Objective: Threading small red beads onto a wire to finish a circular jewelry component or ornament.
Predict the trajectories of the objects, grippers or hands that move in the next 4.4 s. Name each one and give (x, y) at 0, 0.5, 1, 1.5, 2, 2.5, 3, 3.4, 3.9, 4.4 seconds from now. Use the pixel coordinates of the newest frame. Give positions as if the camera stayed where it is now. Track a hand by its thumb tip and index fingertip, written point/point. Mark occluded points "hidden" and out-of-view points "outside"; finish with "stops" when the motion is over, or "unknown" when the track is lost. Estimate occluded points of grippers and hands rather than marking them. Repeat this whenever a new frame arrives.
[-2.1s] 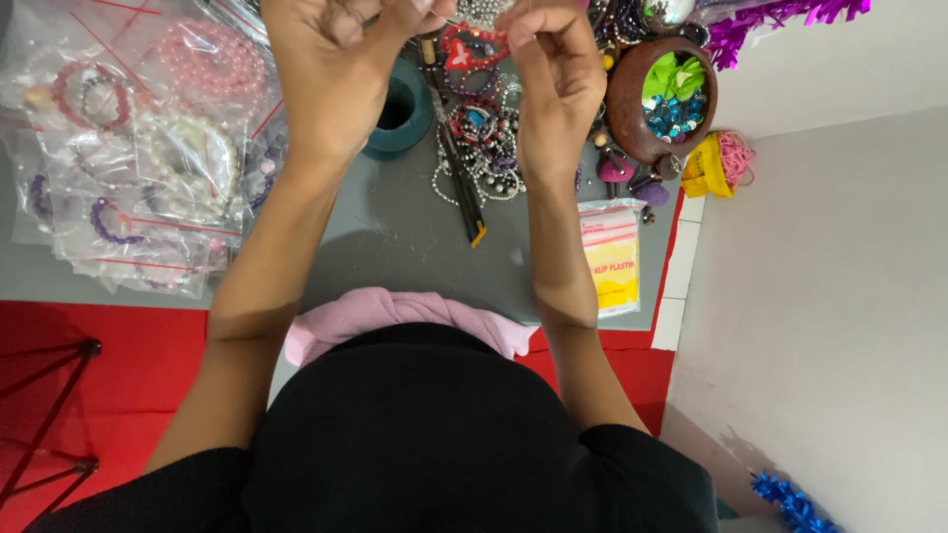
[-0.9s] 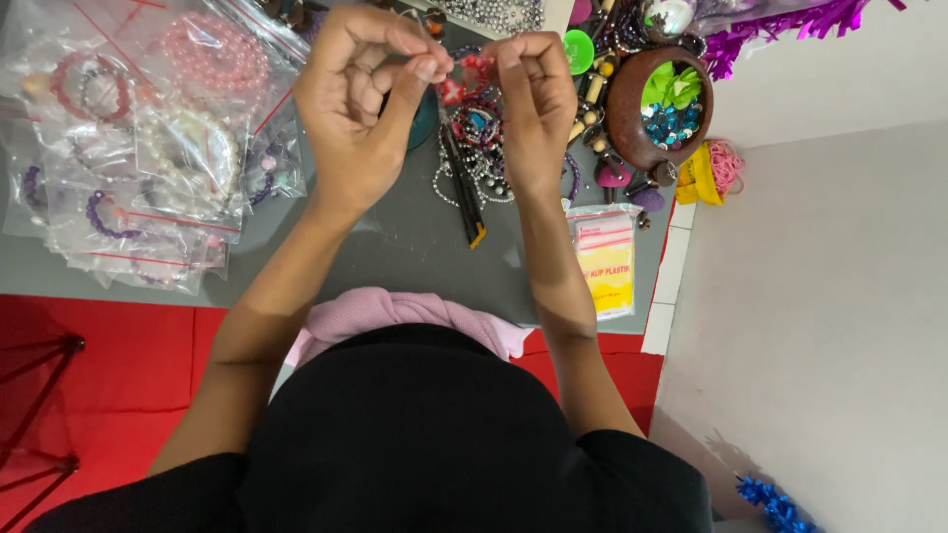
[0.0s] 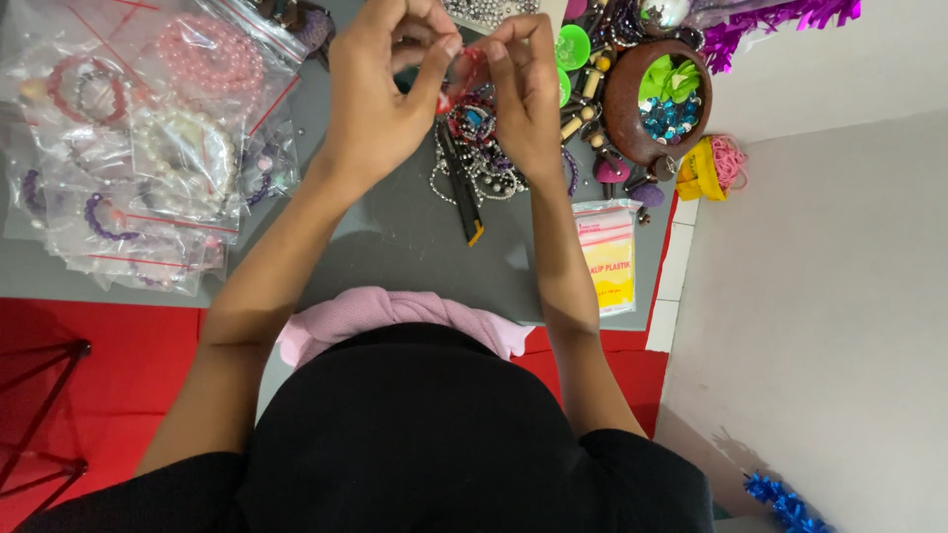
red bead bracelet on wire: (462, 80) (476, 99) (490, 99) (507, 103) (501, 103) (498, 106) (495, 110) (487, 110) stops
left hand: (451, 36)/(445, 34) (475, 49)/(474, 38) (493, 62)/(483, 54) (519, 106)/(510, 96) (503, 92)/(500, 80) (495, 91)/(499, 77) (481, 99)/(495, 96) (479, 73)/(487, 72) (489, 84)/(492, 84) (498, 84)/(486, 88)
right hand: (494, 44)/(489, 47) (504, 62)/(503, 64) (524, 67)/(521, 71) (537, 72)/(538, 64) (504, 92)/(531, 83) (498, 86)/(522, 66) (508, 91)/(533, 85) (507, 85)/(517, 76) (503, 82)/(505, 70) (500, 82)/(498, 77)

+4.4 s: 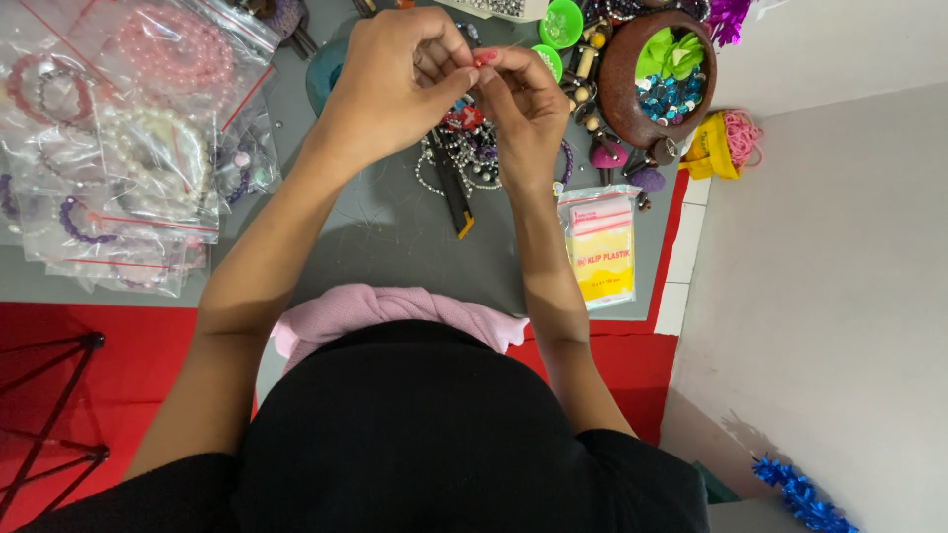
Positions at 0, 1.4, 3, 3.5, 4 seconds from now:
red bead bracelet on wire: (470, 102) (457, 79) (443, 74) (449, 76) (467, 86)
left hand: (480, 69)/(467, 74) outside unknown
right hand: (483, 67)/(480, 61) (522, 68)/(522, 77) (511, 73)/(483, 93) (533, 52)/(520, 44) (572, 18)/outside

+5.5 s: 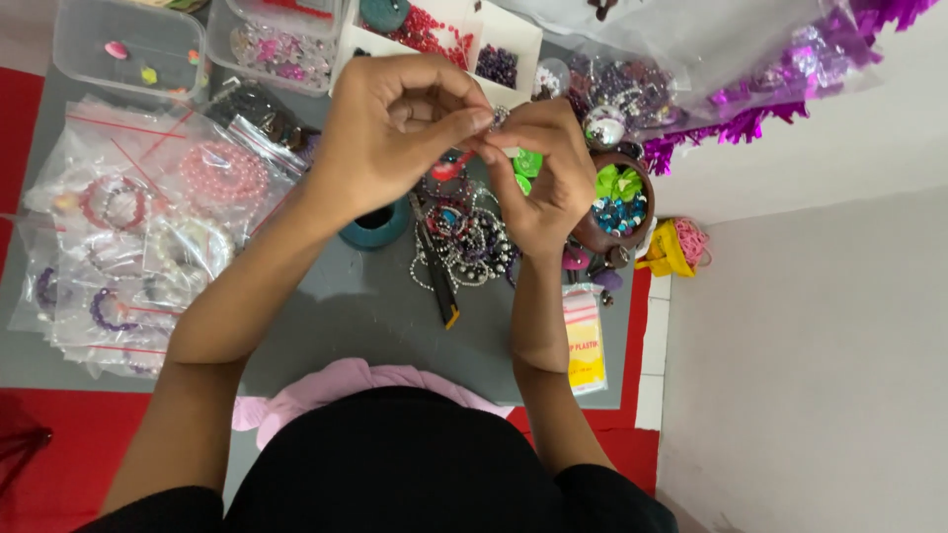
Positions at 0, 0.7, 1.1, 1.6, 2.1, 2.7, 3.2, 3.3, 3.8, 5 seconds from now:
red bead bracelet on wire: (450, 161) (454, 147) (458, 139) (467, 136) (458, 160) (447, 169) (438, 188) (432, 182) (437, 176) (432, 204)
left hand: (496, 122)/(492, 124) (477, 109)/(474, 109) (469, 106)/(462, 108) (464, 111)/(457, 118) (447, 115)/(445, 117) (472, 137)/(470, 133) (475, 152)/(479, 147) (471, 146)/(478, 146) (476, 137)/(483, 137) (475, 151)/(484, 145)
right hand: (485, 141)/(492, 134) (477, 116)/(486, 112) (474, 123)/(486, 121) (497, 128)/(518, 106) (505, 130)/(514, 103) (506, 121)/(517, 113) (514, 106)/(525, 77) (583, 102)/(599, 65) (486, 149)/(494, 144) (459, 169)/(468, 160)

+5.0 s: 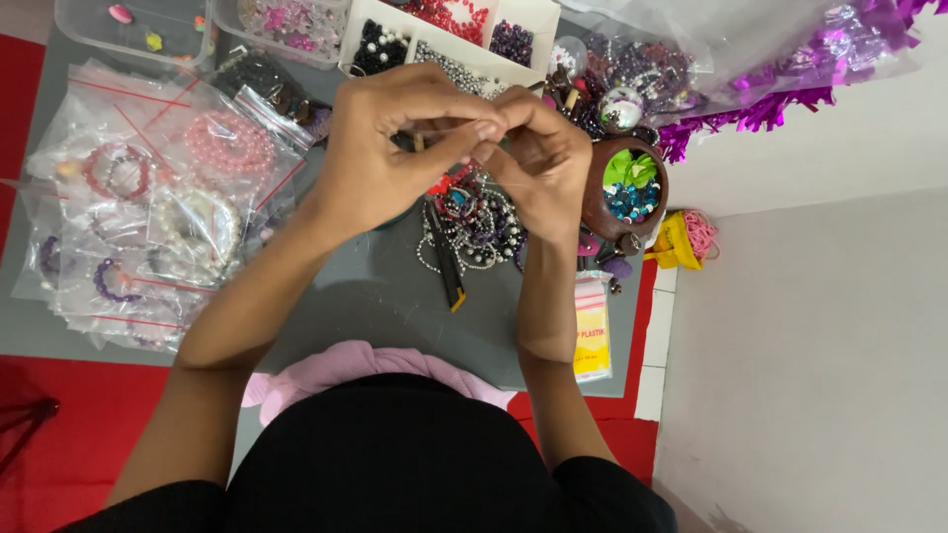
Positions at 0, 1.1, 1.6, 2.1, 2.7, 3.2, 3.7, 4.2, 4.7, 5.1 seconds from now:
red bead bracelet on wire: (444, 181) (477, 176) (475, 145) (460, 127) (446, 123) (444, 132) (443, 136) (456, 149) (470, 161) (486, 136)
left hand: (491, 126)/(501, 120) (501, 125)/(509, 121) (475, 100)/(485, 101) (452, 85)/(452, 86) (420, 75)/(420, 84) (417, 83)/(411, 93) (428, 82)/(433, 100) (467, 106)/(471, 102) (488, 131)/(483, 129) (494, 115)/(491, 115)
right hand: (473, 146)/(483, 136) (508, 137)/(517, 120) (532, 102)/(531, 93) (537, 92)/(541, 98) (529, 111)/(547, 106) (516, 110)/(526, 98) (537, 100)/(543, 105) (539, 104)/(539, 112) (542, 110)/(541, 115) (548, 109)/(576, 67)

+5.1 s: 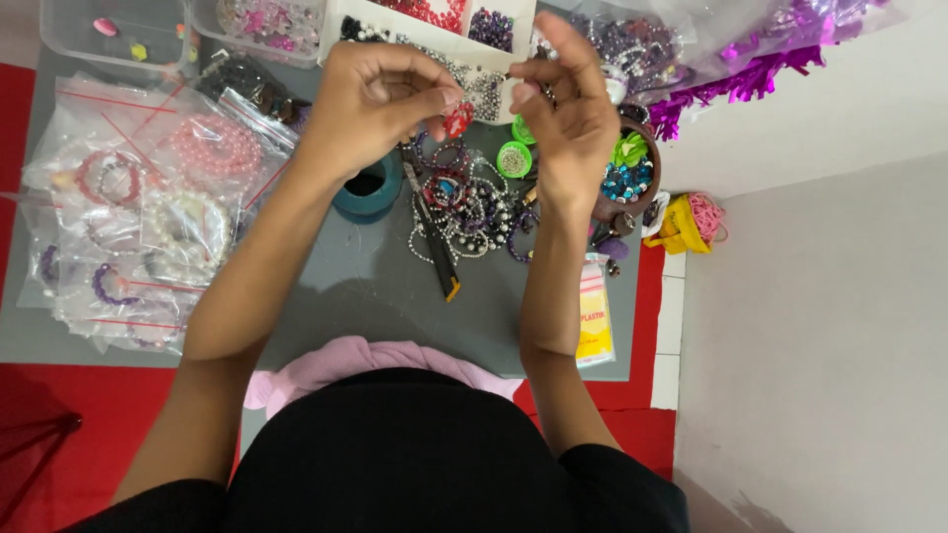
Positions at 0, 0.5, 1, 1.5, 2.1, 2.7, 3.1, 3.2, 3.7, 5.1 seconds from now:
red bead bracelet on wire: (458, 118) (464, 111) (483, 106) (482, 106) (480, 107) (481, 100) (448, 97) (428, 84) (443, 62) (456, 145)
left hand: (464, 97)/(461, 97) (490, 78)/(487, 87) (485, 98)/(481, 93) (480, 89)/(476, 88) (475, 71)/(469, 79) (457, 53)/(456, 64) (427, 32)/(430, 41) (410, 26)/(420, 30) (404, 32)/(408, 33) (460, 103)/(462, 112)
right hand: (517, 86)/(538, 41) (479, 98)/(485, 90) (470, 95)/(482, 90) (473, 97)/(488, 114) (504, 83)/(499, 75) (507, 79)/(514, 81) (512, 78)/(520, 86) (513, 81)/(524, 89) (513, 115)/(539, 119) (553, 85)/(570, 92)

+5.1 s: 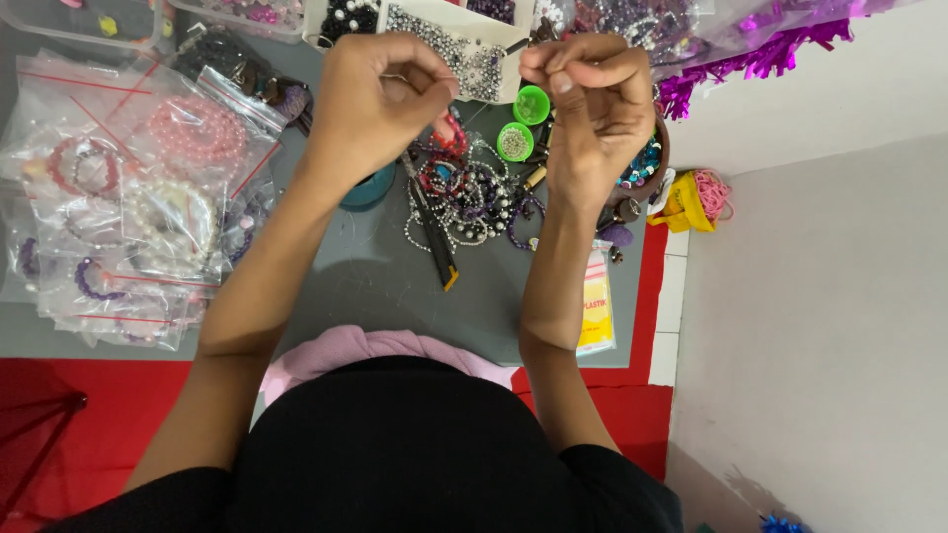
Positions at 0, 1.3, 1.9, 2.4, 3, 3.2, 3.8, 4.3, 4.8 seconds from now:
red bead bracelet on wire: (450, 133) (451, 122) (433, 108) (431, 81) (429, 48) (436, 51) (422, 46) (450, 121) (435, 108)
left hand: (455, 85)/(457, 96) (471, 58)/(468, 78) (446, 49)/(454, 44) (435, 44)/(448, 41) outside/(419, 2) outside/(413, 3) outside (440, 65)/(453, 70) (463, 77)/(464, 70)
right hand: (557, 68)/(575, 77) (472, 75)/(481, 63) (444, 59)/(449, 71) (449, 71)/(452, 79) (482, 55)/(466, 51) (486, 54)/(473, 52) (474, 80)/(469, 98) (563, 67)/(554, 104) (526, 42)/(505, 67)

